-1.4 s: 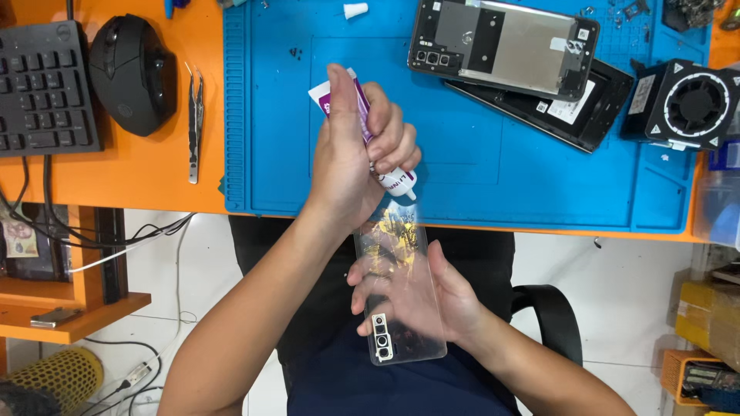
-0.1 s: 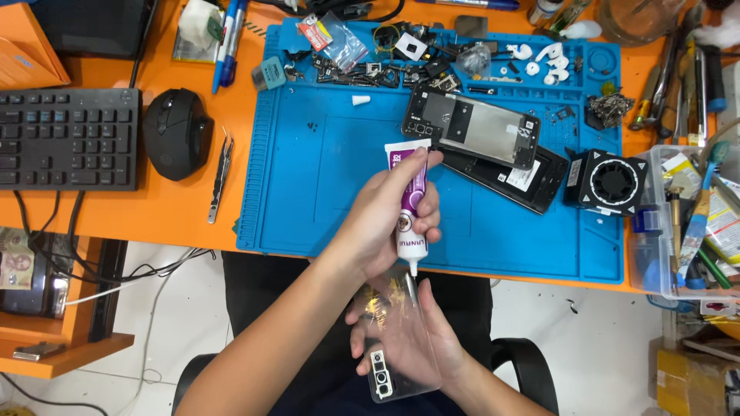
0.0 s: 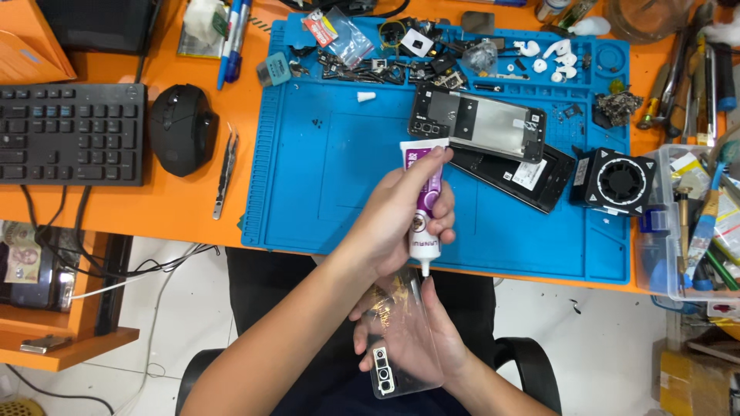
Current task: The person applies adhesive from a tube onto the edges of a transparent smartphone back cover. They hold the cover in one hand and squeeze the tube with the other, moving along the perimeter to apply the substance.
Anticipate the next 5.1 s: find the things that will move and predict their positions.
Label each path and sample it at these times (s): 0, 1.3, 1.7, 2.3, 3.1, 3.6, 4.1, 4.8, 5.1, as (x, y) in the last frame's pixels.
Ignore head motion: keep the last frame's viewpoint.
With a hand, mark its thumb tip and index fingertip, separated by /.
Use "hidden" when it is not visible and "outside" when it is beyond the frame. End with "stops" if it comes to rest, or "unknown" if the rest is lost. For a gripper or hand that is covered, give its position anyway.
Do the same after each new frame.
purple and white glue tube: (424, 201) (436, 199) (436, 197) (438, 200) (374, 189) (390, 178) stops
transparent phone back cover: (399, 332) (403, 336) (400, 333) (403, 335) (407, 319) (404, 315) stops
left hand: (445, 153)/(464, 155) (456, 146)/(471, 151) (456, 144)/(470, 152) (457, 148)/(469, 159) (372, 140)/(375, 186) (384, 137)/(404, 175) (382, 145)/(403, 176) stops
right hand: (429, 279)/(363, 290) (430, 279)/(366, 288) (429, 278)/(368, 285) (428, 280)/(368, 285) (438, 280)/(369, 272) stops

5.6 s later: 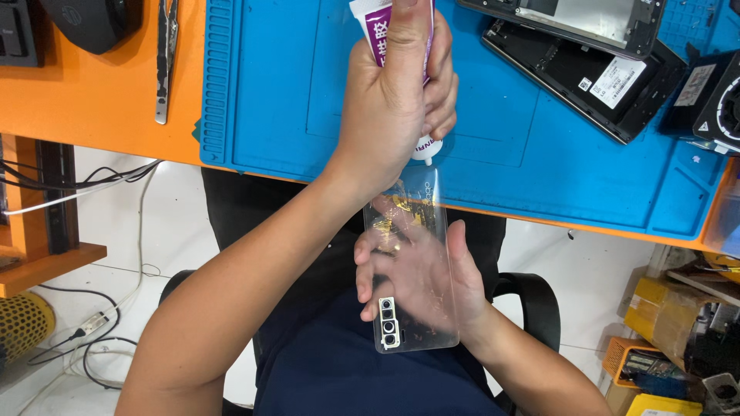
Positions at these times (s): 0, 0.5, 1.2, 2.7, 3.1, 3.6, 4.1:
purple and white glue tube: (409, 80) (408, 79) (403, 79) (387, 81) (382, 81) (379, 82) (372, 83)
left hand: (413, 6)/(432, 73) (409, 7)/(428, 75) (405, 6)/(425, 74) (384, 6)/(407, 74) (380, 11)/(401, 80) (375, 8)/(397, 78) (364, 7)/(390, 81)

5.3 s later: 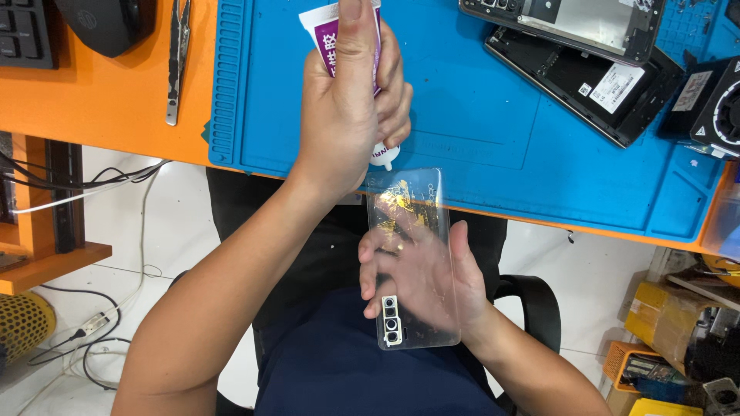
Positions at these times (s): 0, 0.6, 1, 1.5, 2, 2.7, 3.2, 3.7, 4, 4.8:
purple and white glue tube: (364, 88) (357, 88) (347, 88) (336, 91) (318, 90) (305, 126) (409, 105) (420, 102) (417, 100) (404, 205)
transparent phone back cover: (414, 260) (413, 259) (413, 259) (412, 258) (403, 265) (382, 252) (387, 250) (389, 251) (392, 252) (400, 279)
left hand: (352, 14)/(378, 86) (342, 16)/(373, 87) (330, 19)/(367, 85) (315, 21)/(356, 84) (282, 14)/(333, 86) (250, 57)/(304, 121) (380, 16)/(414, 103) (393, 21)/(430, 103) (384, 18)/(426, 103) (435, 214)/(415, 225)
right hand: (462, 223)/(377, 204) (461, 223)/(375, 202) (462, 223)/(376, 202) (462, 223)/(376, 202) (457, 240)/(376, 200) (387, 295)/(379, 205) (397, 292)/(384, 210) (398, 291)/(383, 212) (400, 290)/(384, 209) (402, 335)/(390, 215)

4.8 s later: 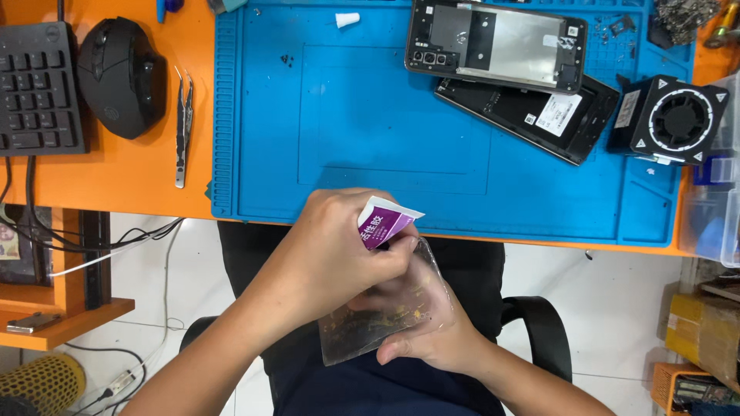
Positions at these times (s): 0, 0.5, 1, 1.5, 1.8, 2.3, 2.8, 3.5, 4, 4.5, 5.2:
purple and white glue tube: (377, 233) (336, 162) (362, 143) (358, 146) (358, 147) (357, 148) (354, 152) (343, 160) (339, 164) (333, 170) (326, 179)
transparent phone back cover: (384, 303) (375, 282) stops
left hand: (407, 239)/(388, 251) (296, 115)/(346, 172) (327, 91)/(373, 152) (329, 95)/(374, 154) (331, 94)/(375, 154) (327, 97)/(374, 155) (326, 103)/(371, 161) (316, 110)/(361, 168) (308, 115)/(355, 172) (301, 122)/(350, 176) (294, 135)/(344, 185)
right hand: (385, 356)/(373, 244) (394, 313)/(364, 235) (396, 307)/(362, 233) stops

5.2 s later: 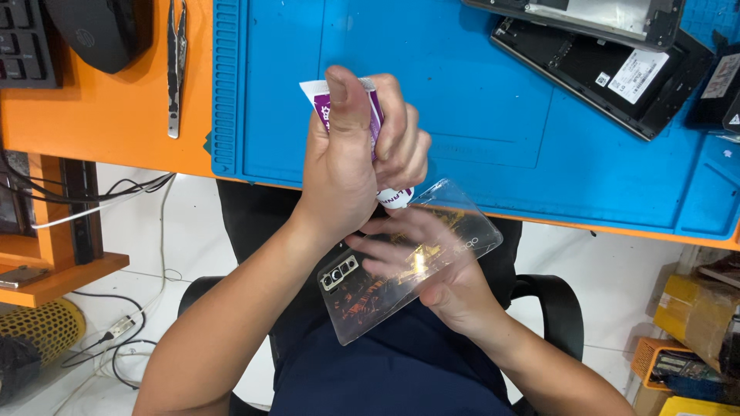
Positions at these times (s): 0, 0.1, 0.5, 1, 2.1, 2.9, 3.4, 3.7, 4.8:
purple and white glue tube: (367, 143) (364, 145) (360, 150) (352, 161) (334, 175) (320, 186) (313, 190) (306, 197) (286, 212)
left hand: (335, 82)/(384, 152) (333, 84)/(382, 154) (331, 89)/(380, 162) (328, 106)/(374, 172) (306, 124)/(357, 188) (285, 142)/(344, 198) (275, 148)/(335, 202) (266, 156)/(326, 207) (240, 174)/(308, 220)

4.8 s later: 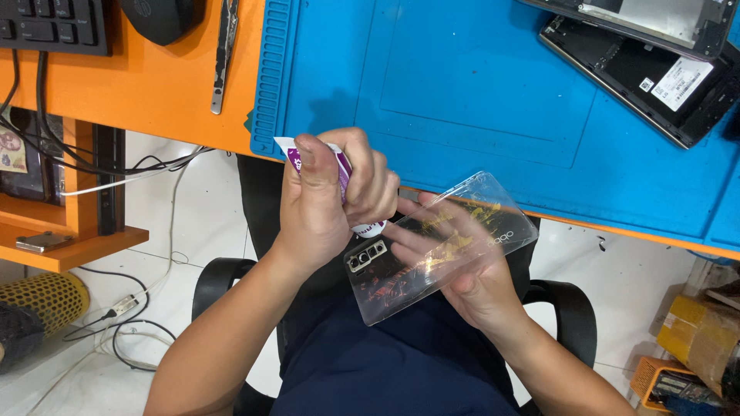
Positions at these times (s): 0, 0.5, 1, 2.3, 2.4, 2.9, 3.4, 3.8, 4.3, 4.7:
purple and white glue tube: (340, 187) (333, 193) (317, 195) (305, 211) (300, 212) (291, 217) (283, 219) (225, 201) (298, 113) (436, 68)
transparent phone back cover: (438, 247) (438, 248) (437, 248) (436, 251) (435, 250) (435, 250) (437, 249) (462, 261) (515, 233) (521, 226)
left hand: (308, 144)/(355, 199) (296, 151)/(347, 203) (263, 150)/(326, 204) (263, 173)/(323, 219) (260, 175)/(320, 220) (248, 181)/(313, 225) (239, 187)/(304, 229) (124, 163)/(220, 213) (259, 53)/(296, 111) outside/(439, 57)
right hand: (468, 283)/(424, 197) (470, 283)/(423, 197) (465, 287)/(424, 198) (466, 291)/(421, 203) (466, 291)/(421, 203) (462, 289)/(424, 202) (463, 289)/(424, 200) (477, 315)/(467, 202) (458, 248)/(563, 228) (465, 246)/(564, 231)

